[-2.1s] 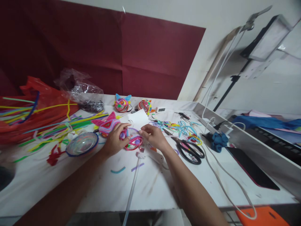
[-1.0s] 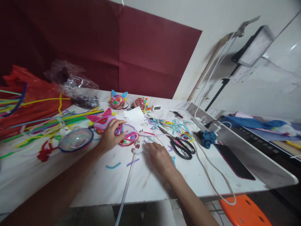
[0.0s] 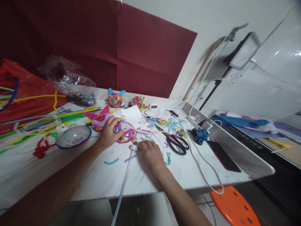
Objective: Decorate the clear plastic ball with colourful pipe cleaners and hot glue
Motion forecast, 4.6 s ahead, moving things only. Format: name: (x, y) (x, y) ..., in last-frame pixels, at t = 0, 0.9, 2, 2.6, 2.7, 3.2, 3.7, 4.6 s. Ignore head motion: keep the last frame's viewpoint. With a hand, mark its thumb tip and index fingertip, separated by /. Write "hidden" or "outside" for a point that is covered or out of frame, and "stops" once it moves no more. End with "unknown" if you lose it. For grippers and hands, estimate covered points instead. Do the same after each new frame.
white hot glue gun: (135, 145) (137, 142) (141, 143) stops
left hand: (123, 128)/(124, 121) (122, 128)/(124, 123) (122, 129)/(125, 125) (121, 129)/(127, 128) stops
right hand: (144, 150)/(139, 147) (141, 138)/(137, 133) (136, 128)/(129, 129) (135, 128)/(129, 131) (135, 128)/(128, 130) (137, 128)/(131, 127) (136, 127)/(131, 124) (146, 148)/(140, 145)

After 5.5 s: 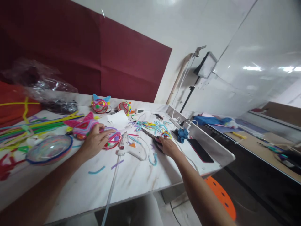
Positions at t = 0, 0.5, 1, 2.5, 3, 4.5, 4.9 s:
black-handled scissors: (157, 140) (156, 138) (170, 140) (169, 146) (175, 153) (139, 154) (138, 153)
right hand: (158, 144)/(159, 141) (158, 142)/(159, 134) (172, 146)/(168, 135) (169, 151)/(170, 143) (172, 157)/(174, 146) (135, 158)/(137, 150) (134, 158)/(136, 152)

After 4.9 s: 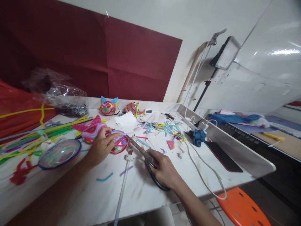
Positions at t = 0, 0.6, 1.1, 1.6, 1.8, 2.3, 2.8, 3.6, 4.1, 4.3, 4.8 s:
black-handled scissors: (148, 159) (148, 159) (148, 157) (149, 157) (149, 157) (150, 158) (151, 159) (147, 144) (140, 139) (145, 139) (145, 139)
right hand: (144, 165)/(145, 157) (144, 164)/(145, 157) (144, 163)/(144, 156) (145, 161)/(147, 162) (145, 161)/(149, 164) (146, 160)/(150, 164) (146, 161)/(148, 161) (147, 145)/(149, 141) (141, 141)/(141, 138) (135, 137)/(132, 136) (128, 138)/(127, 141)

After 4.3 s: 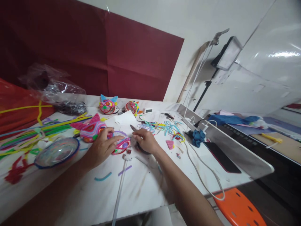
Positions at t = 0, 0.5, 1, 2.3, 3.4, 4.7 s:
left hand: (114, 140)/(123, 137) (114, 141)/(123, 137) (113, 142)/(123, 138) (112, 145)/(123, 140) (113, 146)/(118, 131) (120, 142)/(123, 137)
right hand: (135, 136)/(132, 135) (128, 137)/(126, 141) (129, 139)/(127, 141) (128, 140)/(127, 144) (128, 140)/(129, 145) (125, 142)/(125, 146)

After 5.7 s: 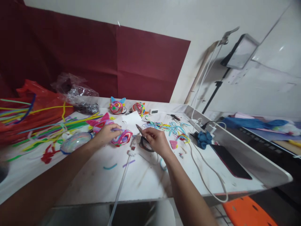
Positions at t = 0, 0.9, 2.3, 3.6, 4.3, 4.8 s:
white hot glue gun: (137, 150) (136, 149) hidden (143, 135) (143, 135) (140, 137)
right hand: (145, 134)/(141, 134) (146, 155)/(143, 150) unknown

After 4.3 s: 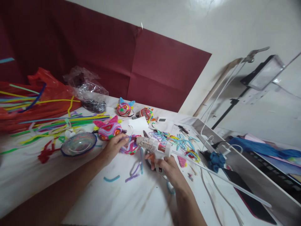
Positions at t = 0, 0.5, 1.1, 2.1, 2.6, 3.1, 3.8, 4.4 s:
white hot glue gun: (155, 148) (152, 150) (152, 150) (151, 150) stops
right hand: (155, 161)/(146, 158) (152, 162)/(146, 161) (153, 162)/(147, 163) (153, 161)/(148, 164) stops

